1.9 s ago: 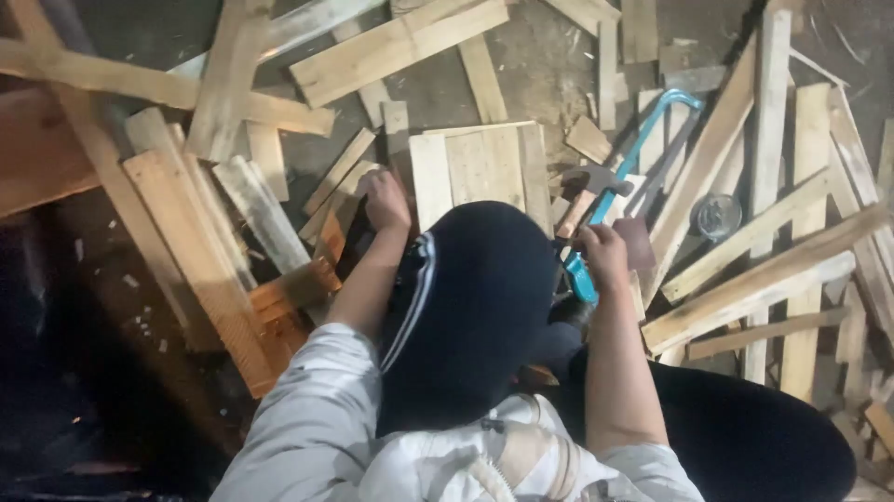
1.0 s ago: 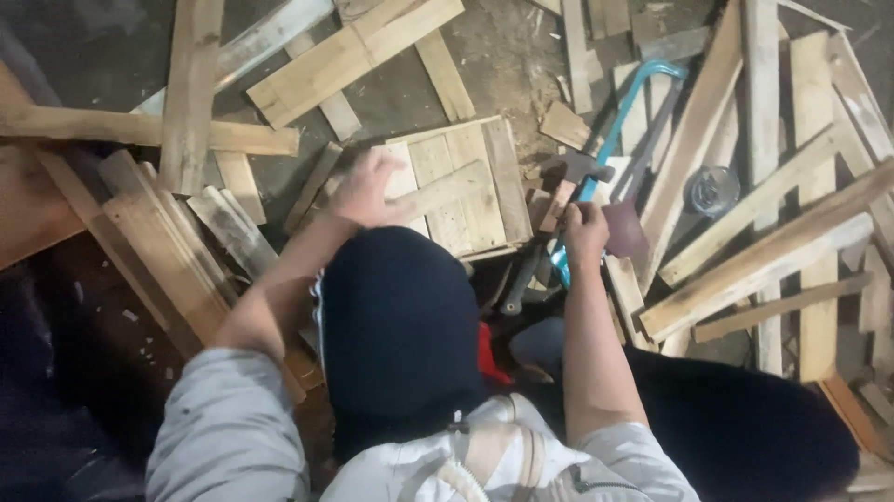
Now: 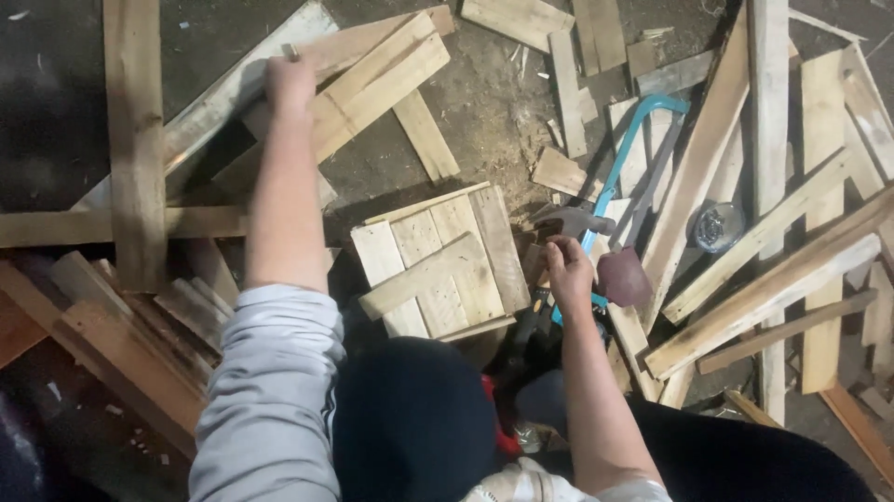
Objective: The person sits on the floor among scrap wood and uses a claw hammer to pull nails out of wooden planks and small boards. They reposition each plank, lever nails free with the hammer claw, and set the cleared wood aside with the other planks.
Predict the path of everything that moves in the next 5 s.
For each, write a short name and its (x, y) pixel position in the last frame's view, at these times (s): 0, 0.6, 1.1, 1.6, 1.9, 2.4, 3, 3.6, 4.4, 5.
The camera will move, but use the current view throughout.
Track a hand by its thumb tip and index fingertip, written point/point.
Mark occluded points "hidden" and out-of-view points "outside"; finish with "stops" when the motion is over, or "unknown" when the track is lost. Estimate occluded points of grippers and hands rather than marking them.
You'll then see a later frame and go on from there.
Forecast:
claw hammer with black grip: (542, 286) (542, 286) (542, 286) (542, 286) (542, 286) (531, 238) (572, 251) (582, 291) (568, 285) (623, 268)
reddish-tan wooden plank: (349, 49) hidden hidden (369, 172) (473, 212) (460, 229) (473, 253) stops
left hand: (306, 57)/(306, 68) (335, 39)/(325, 23) (346, 99)/(338, 100) (382, 158)/(383, 130) (423, 198)/(424, 197) (404, 221)/(381, 217) (482, 248)/(485, 225) (491, 249)/(490, 225) (487, 245)/(486, 227) (485, 242)/(484, 221)
right hand: (552, 248)/(549, 243) (587, 238)/(585, 226) (319, 469)/(290, 479) outside outside (509, 276)/(525, 274) (549, 272)/(563, 261) (571, 296)/(582, 272) (555, 293)/(564, 275) (599, 267)/(624, 249)

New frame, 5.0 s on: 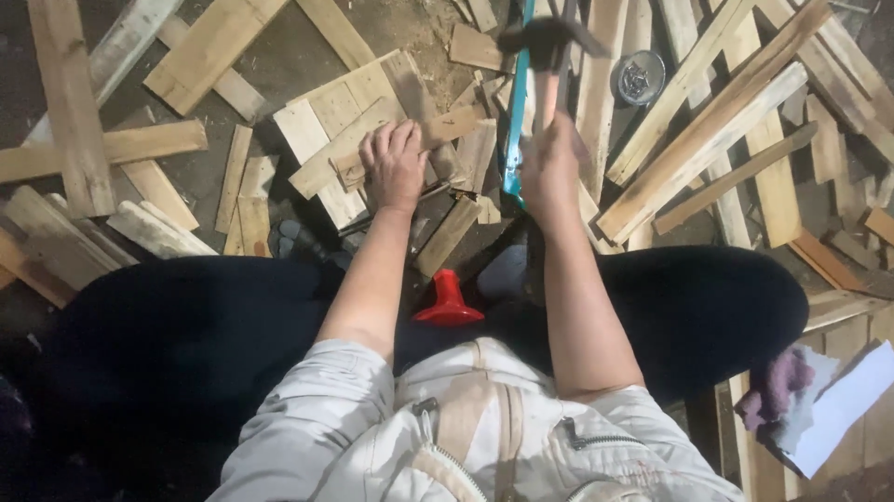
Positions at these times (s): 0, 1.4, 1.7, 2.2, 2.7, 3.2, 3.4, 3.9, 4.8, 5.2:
claw hammer with black grip: (546, 125) (500, 159) (486, 167) (527, 136) (497, 155) (500, 157) (516, 141) (507, 137) (534, 146) (589, 140)
reddish-tan wooden plank: (405, 145) (410, 146) (410, 145) (408, 141) (407, 138) (408, 141) (407, 143) (412, 136) (411, 131) (419, 104)
left hand: (425, 153)/(417, 125) (433, 157)/(422, 134) (427, 150)/(421, 138) (428, 150)/(421, 124) (432, 147)/(423, 128) (433, 150)/(424, 124) (430, 152)/(420, 131) (432, 148)/(423, 124) (425, 131)/(419, 107) (399, 85)/(432, 94)
right hand: (527, 136)/(546, 111) (501, 170)/(503, 148) (487, 175)/(485, 159) (515, 144)/(527, 126) (491, 165)/(496, 156) (485, 178)/(499, 161) (506, 156)/(517, 142) (497, 148)/(505, 139) (532, 155)/(515, 134) (533, 129)/(555, 123)

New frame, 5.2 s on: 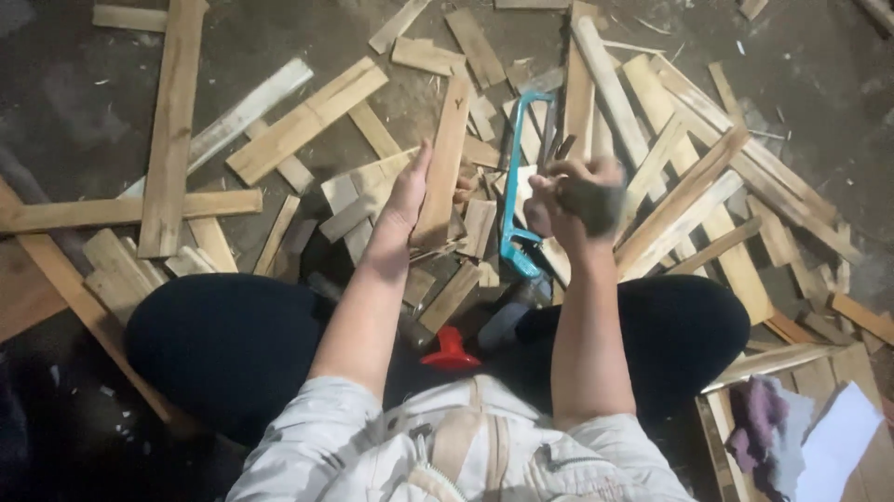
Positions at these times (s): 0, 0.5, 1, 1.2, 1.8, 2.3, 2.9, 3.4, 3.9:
claw hammer with black grip: (576, 181) (663, 117) (656, 111) (656, 111) (608, 137) (477, 202) (556, 150) (541, 166) (543, 165)
reddish-tan wooden plank: (443, 160) (475, 174) (469, 198) (476, 202) (497, 217) (472, 197) (447, 178) (465, 175) (468, 179)
left hand: (429, 144)/(453, 155) (469, 175)/(489, 155) (467, 182)/(481, 170) (475, 186)/(494, 181) (496, 179)/(513, 189) (483, 173)/(502, 190) (452, 173)/(462, 164) (475, 186)/(478, 160) (472, 197)/(484, 172)
right hand: (533, 174)/(550, 171) (724, 54)/(657, 60) (662, 74)/(607, 75) (651, 76)/(593, 71) (554, 131)/(556, 136) (436, 196)/(451, 197) (600, 126)/(574, 131) (549, 137)/(545, 145) (538, 149)/(530, 153)

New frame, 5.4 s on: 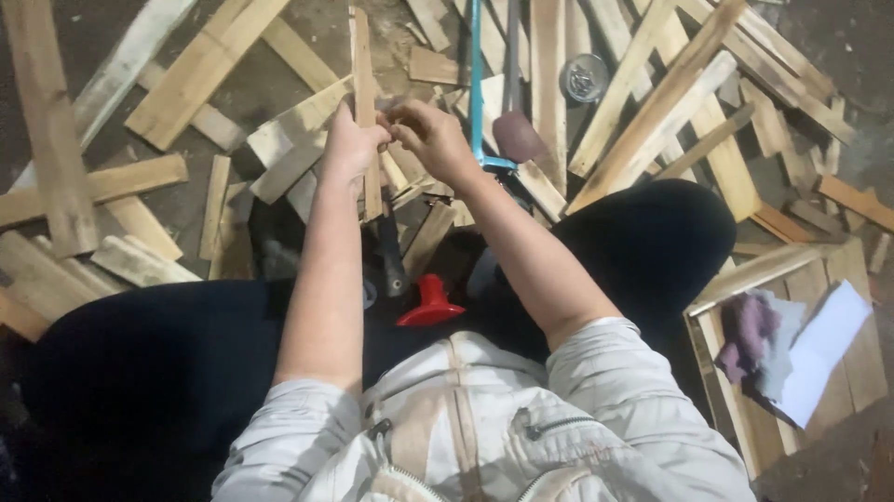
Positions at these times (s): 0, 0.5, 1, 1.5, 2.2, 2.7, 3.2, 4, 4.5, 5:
claw hammer with black grip: (384, 209) (384, 209) (384, 209) (358, 180) (454, 156) (444, 153) (420, 193) (448, 252) (410, 142) (420, 142)
reddish-tan wooden plank: (366, 114) (362, 127) (283, 107) (267, 110) (322, 128) (348, 152) (343, 155) (358, 162) stops
left hand: (384, 137)/(374, 100) (374, 116)/(363, 118) (245, 81)/(278, 68) (183, 83)/(221, 45) (319, 134)/(316, 129) (341, 157)/(360, 165) (371, 162)/(356, 129) (386, 160)/(366, 131) (386, 154)/(371, 126) (386, 165)/(373, 142)
right hand: (395, 132)/(391, 120) (556, 73)/(553, 78) (428, 170)/(397, 156) (369, 184)/(372, 189) (539, 76)/(520, 105) (500, 102)/(477, 130) (442, 224)/(434, 187) (469, 253)/(469, 234) (453, 148)/(449, 106) (455, 142)/(439, 116)

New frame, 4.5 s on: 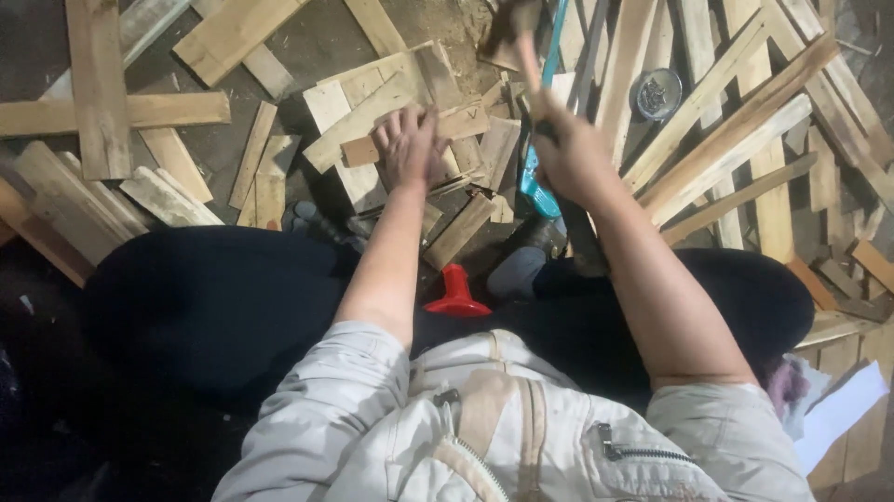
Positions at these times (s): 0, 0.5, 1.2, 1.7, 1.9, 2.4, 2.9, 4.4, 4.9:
claw hammer with black grip: (542, 119) (542, 120) (542, 132) (530, 135) (539, 159) (721, 128) (730, 150) (797, 162) (739, 161)
reddish-tan wooden plank: (415, 135) (416, 138) (417, 137) (417, 135) (421, 136) (445, 138) (495, 101) (539, 125) (466, 35)
left hand: (445, 130)/(437, 98) (443, 141)/(437, 115) (451, 141)/(435, 110) (452, 139)/(439, 108) (450, 145)/(437, 111) (451, 165)/(434, 111) (506, 83)/(526, 85) (524, 109)/(558, 130) (515, 109)/(515, 57)
right hand: (537, 136)/(540, 93) (537, 131)/(523, 102) (536, 150)/(523, 89) (532, 180)/(534, 123) (526, 183)/(530, 137) (714, 158)/(707, 130) (728, 113)/(750, 53) outside/(858, 173) outside/(840, 151)

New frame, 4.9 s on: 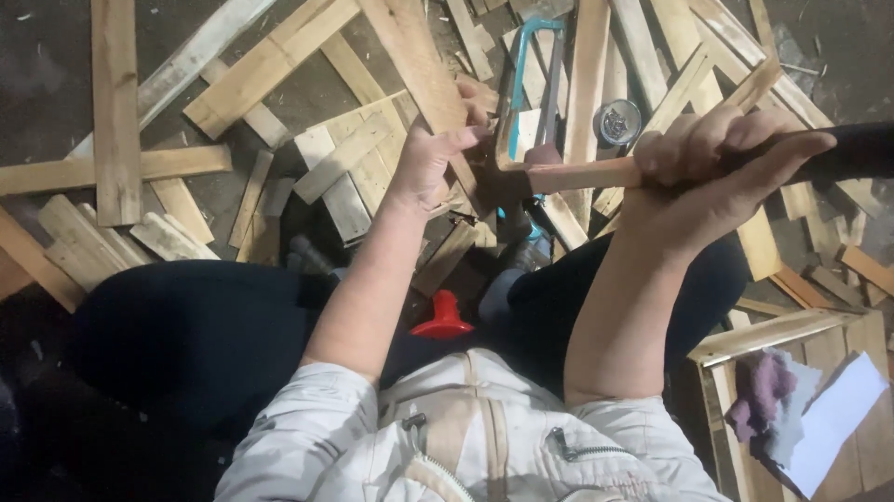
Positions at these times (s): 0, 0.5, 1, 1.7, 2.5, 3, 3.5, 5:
claw hammer with black grip: (657, 170) (520, 149) (412, 245) (420, 222) (420, 222) (428, 227) (441, 227) (631, 152)
reddish-tan wooden plank: (426, 77) (380, 86) (371, 67) (403, 126) (399, 123) (390, 100) (194, 161) (194, 161)
short pale wooden slat: (342, 159) (342, 159) (342, 159) (342, 159) (342, 159) (342, 159) (342, 159) (479, 130)
left hand: (474, 138)/(469, 93) (417, 89)/(400, 50) (404, 112)/(397, 82) (424, 162)/(421, 133) (418, 157)/(418, 138) (393, 138)/(387, 132) (322, 168)/(307, 160) (440, 186)/(460, 160)
right hand: (813, 169)/(739, 156) (508, 117)/(501, 142) (402, 248)/(401, 236) (432, 165)/(431, 163) (693, 85)/(686, 84) (419, 224)/(422, 223) (434, 222)/(434, 214) (714, 124)/(674, 139)

